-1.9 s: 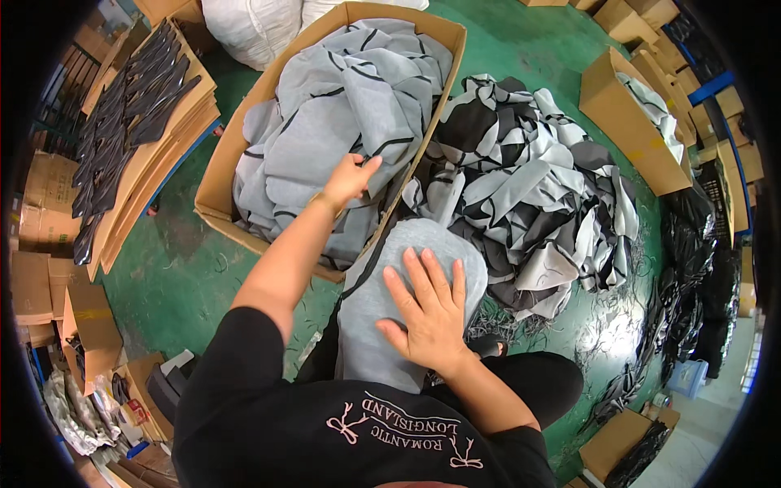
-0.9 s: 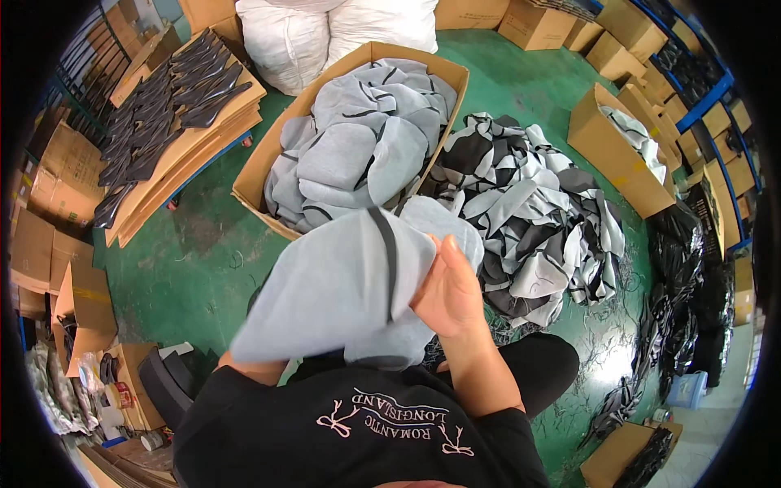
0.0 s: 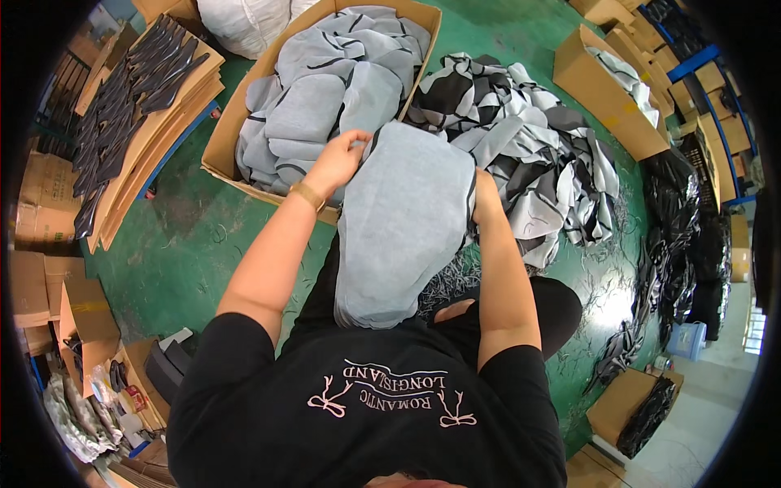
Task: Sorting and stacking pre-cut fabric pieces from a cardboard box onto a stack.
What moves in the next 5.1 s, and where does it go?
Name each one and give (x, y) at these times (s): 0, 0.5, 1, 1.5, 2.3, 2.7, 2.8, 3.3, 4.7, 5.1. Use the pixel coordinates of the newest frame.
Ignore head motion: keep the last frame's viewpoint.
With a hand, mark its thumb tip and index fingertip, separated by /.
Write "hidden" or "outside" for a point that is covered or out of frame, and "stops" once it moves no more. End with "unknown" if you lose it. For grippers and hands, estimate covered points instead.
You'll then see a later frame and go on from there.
grey fabric piece with black trim: (371, 100) (371, 100) (369, 90) (441, 221) (398, 230) (394, 208) (396, 206) (396, 206) hidden hidden
grey fabric piece with black trim: (306, 107) (306, 107) (306, 107) (306, 107) (306, 107) (306, 107) (306, 107) (316, 83) (394, 234) (397, 224)
left hand: (364, 146)/(372, 142) (364, 171)/(370, 160) (361, 72)/(368, 82) (358, 243)/(385, 207) (383, 157)/(387, 163) (386, 158)/(382, 151) (368, 138)/(357, 121) (293, 104)/(289, 94) (365, 158)/(372, 163) (355, 154)/(360, 163)
right hand: (468, 168)/(454, 166) (420, 198)/(435, 160) (387, 216)/(399, 174) (551, 203)/(521, 173) (470, 200)/(460, 198) (407, 210)/(421, 169) (383, 229)/(400, 182) (389, 211)/(400, 172) (470, 198)/(459, 193) (464, 244)/(473, 230)

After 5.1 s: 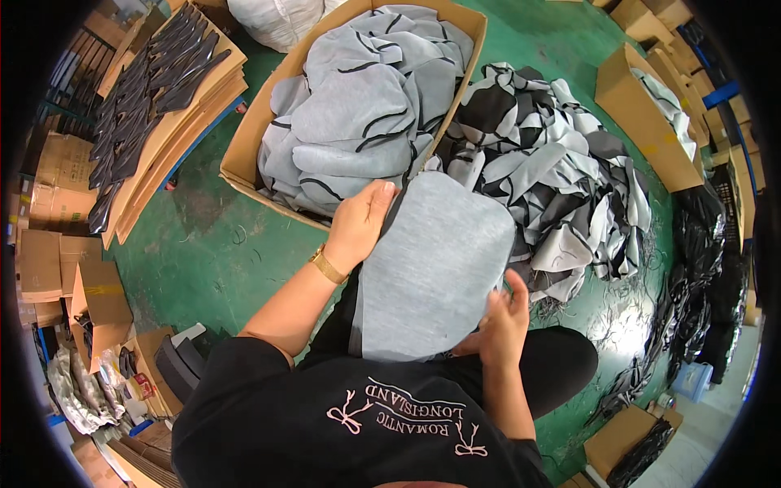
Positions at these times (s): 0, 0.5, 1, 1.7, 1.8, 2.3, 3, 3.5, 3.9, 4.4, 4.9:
grey fabric piece with black trim: (427, 266) (431, 243) (431, 243) (431, 243) (431, 243) hidden hidden hidden hidden hidden hidden
grey fabric piece with black trim: (349, 107) (346, 102) (336, 85) (428, 427) (453, 393) (418, 253) (429, 248) (429, 248) (429, 248) (429, 248) hidden
grey fabric piece with black trim: hidden hidden hidden (352, 122) (352, 122) (352, 122) (352, 122) (366, 79) (377, 283) (447, 365) (427, 244)
left hand: (389, 186)/(393, 193) (381, 135)/(372, 114) (330, 75)/(324, 68) (377, 353)/(399, 366) (378, 340)/(414, 347) (404, 158)/(402, 167) (391, 164)/(387, 153) (348, 94)/(343, 88) (368, 361)/(372, 346) (394, 347)/(421, 346) (410, 150)/(409, 156)
right hand: (494, 291)/(505, 275) (425, 291)/(437, 243) (384, 292)/(387, 251) (502, 457)/(497, 403) (556, 377)/(547, 335) (496, 211)/(480, 210) (371, 317)/(366, 269) (380, 306)/(380, 258) (448, 317)/(419, 245) (538, 404)/(510, 349) (508, 201)/(497, 194)

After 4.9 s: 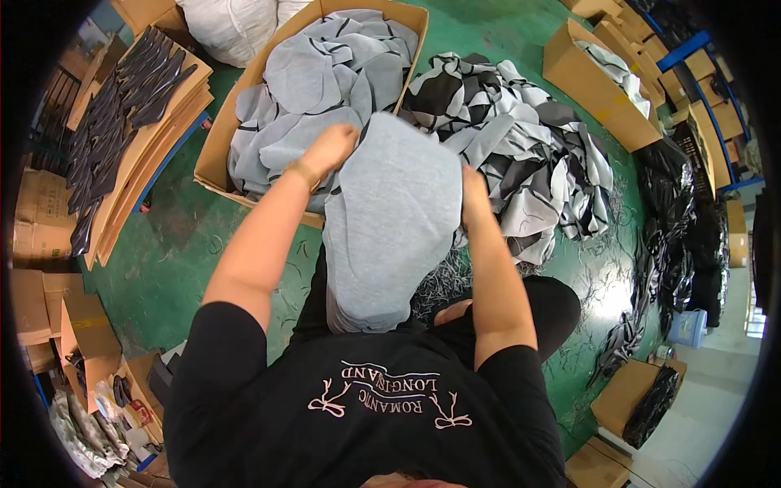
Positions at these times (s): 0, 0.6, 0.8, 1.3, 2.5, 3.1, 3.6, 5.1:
grey fabric piece with black trim: (301, 76) (301, 76) (301, 76) (281, 90) (417, 116) (402, 203) (379, 227) hidden
grey fabric piece with black trim: hidden hidden hidden hidden hidden (275, 162) (275, 162) (400, 209)
left hand: (358, 133)/(358, 140) (344, 150)/(348, 148) (299, 120)/(301, 127) (269, 121)/(272, 123) (388, 115)/(363, 78) (348, 159)/(353, 154) (325, 190)/(331, 178) (379, 121)/(383, 120)
right hand: (457, 168)/(446, 164) (364, 234)/(369, 181) (353, 241)/(358, 188) (354, 234)/(361, 184) (476, 132)/(456, 100) (435, 283)/(417, 267) (351, 258)/(355, 204) (468, 162)/(457, 163)

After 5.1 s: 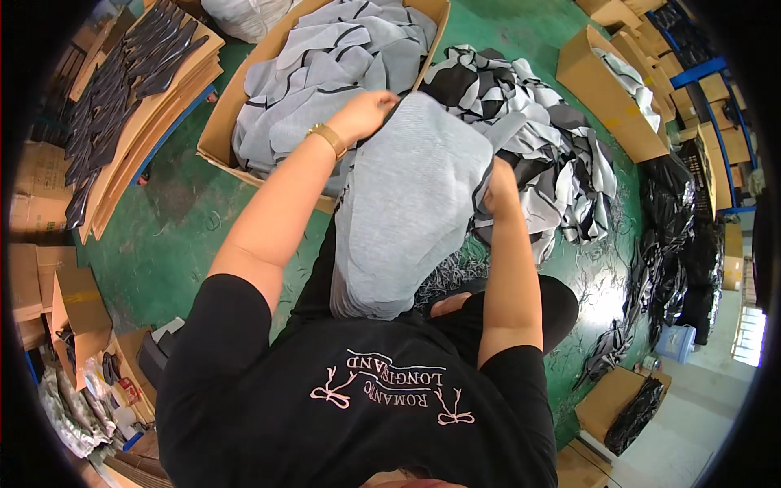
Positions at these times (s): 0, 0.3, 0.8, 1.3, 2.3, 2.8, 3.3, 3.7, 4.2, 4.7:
stack of grey fabric pieces: (395, 217) (395, 217) (395, 217) (395, 217) hidden hidden (383, 227) (391, 220) (285, 222) (228, 290)
grey fabric piece with black trim: (409, 198) (395, 222) (392, 206) (392, 206) hidden hidden hidden hidden hidden hidden
grey fabric piece with black trim: (311, 120) (311, 120) (311, 120) (324, 85) (450, 232) (402, 214) (384, 220) hidden hidden hidden
left hand: (396, 108)/(400, 108) (370, 139)/(374, 142) (347, 135)/(334, 122) (321, 101)/(306, 102) (372, 110)/(381, 109) (344, 135)/(345, 134) (407, 163)/(395, 121) (375, 213)/(333, 168) (276, 230)/(271, 201) (240, 291)/(235, 290)
right hand: (480, 157)/(468, 157) (475, 186)/(464, 183) (380, 210)/(399, 159) (381, 211)/(399, 163) (496, 181)/(482, 169) (453, 205)/(454, 192) (456, 200)/(449, 185) (458, 207)/(452, 203) (339, 213)/(369, 156) (327, 224)/(318, 205)

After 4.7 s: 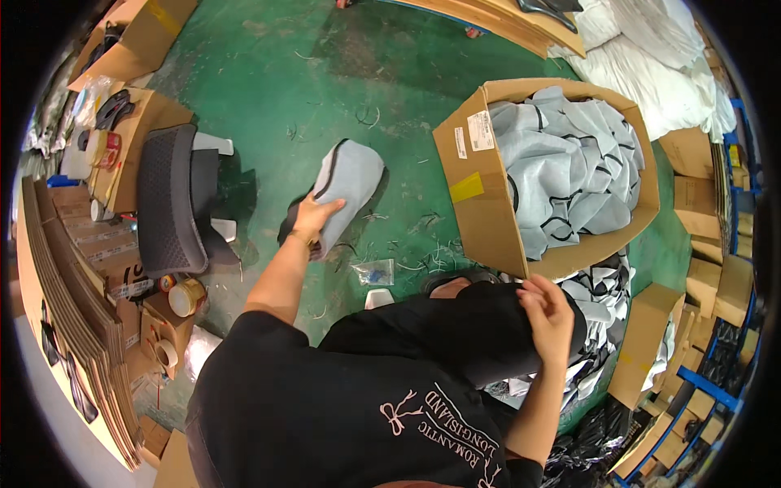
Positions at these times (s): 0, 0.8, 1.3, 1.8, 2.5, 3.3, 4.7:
stack of grey fabric pieces: (339, 193) (321, 169) stops
grey fabric piece with black trim: hidden (551, 186) (564, 183) (637, 350) (554, 343) (546, 335) hidden
grey fabric piece with black trim: hidden hidden hidden (592, 216) (592, 216) (553, 178) (539, 343)
left hand: (341, 202)/(330, 190) (420, 116)/(422, 87) (563, 202)/(559, 186) (630, 318)/(665, 320) (547, 288)/(550, 289) (525, 155)/(530, 138) (553, 274)/(546, 280)
right hand: (527, 297)/(534, 276) (566, 313)/(571, 303) (565, 321)/(581, 309) (630, 346)/(633, 348) (494, 392)/(504, 384) (499, 357)/(516, 341) (547, 352)/(543, 340)

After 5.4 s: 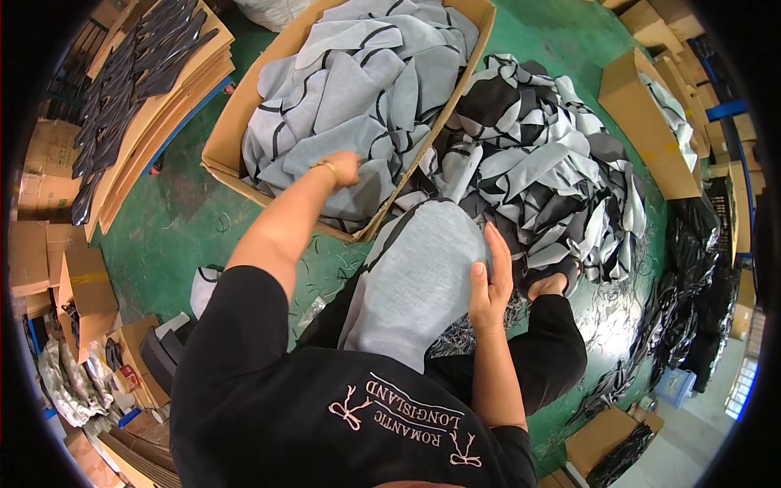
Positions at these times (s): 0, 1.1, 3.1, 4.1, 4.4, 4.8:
grey fabric piece with black trim: (354, 189) (440, 264) hidden hidden hidden hidden
grey fabric piece with black trim: (332, 142) (332, 142) (440, 268) (425, 275) stops
grey fabric piece with black trim: (354, 88) (354, 88) (354, 88) (354, 88) (354, 93) (296, 167)
left hand: (353, 176)/(351, 167) (408, 164)/(417, 157) (390, 185)/(403, 177) (389, 141)/(396, 133) (356, 137)/(351, 131) (259, 195)/(279, 149)
right hand: (473, 262)/(489, 231) (525, 225)/(516, 216) (548, 245)/(533, 238) (383, 332)/(360, 310) (384, 327)/(364, 307) (380, 338)/(377, 310)

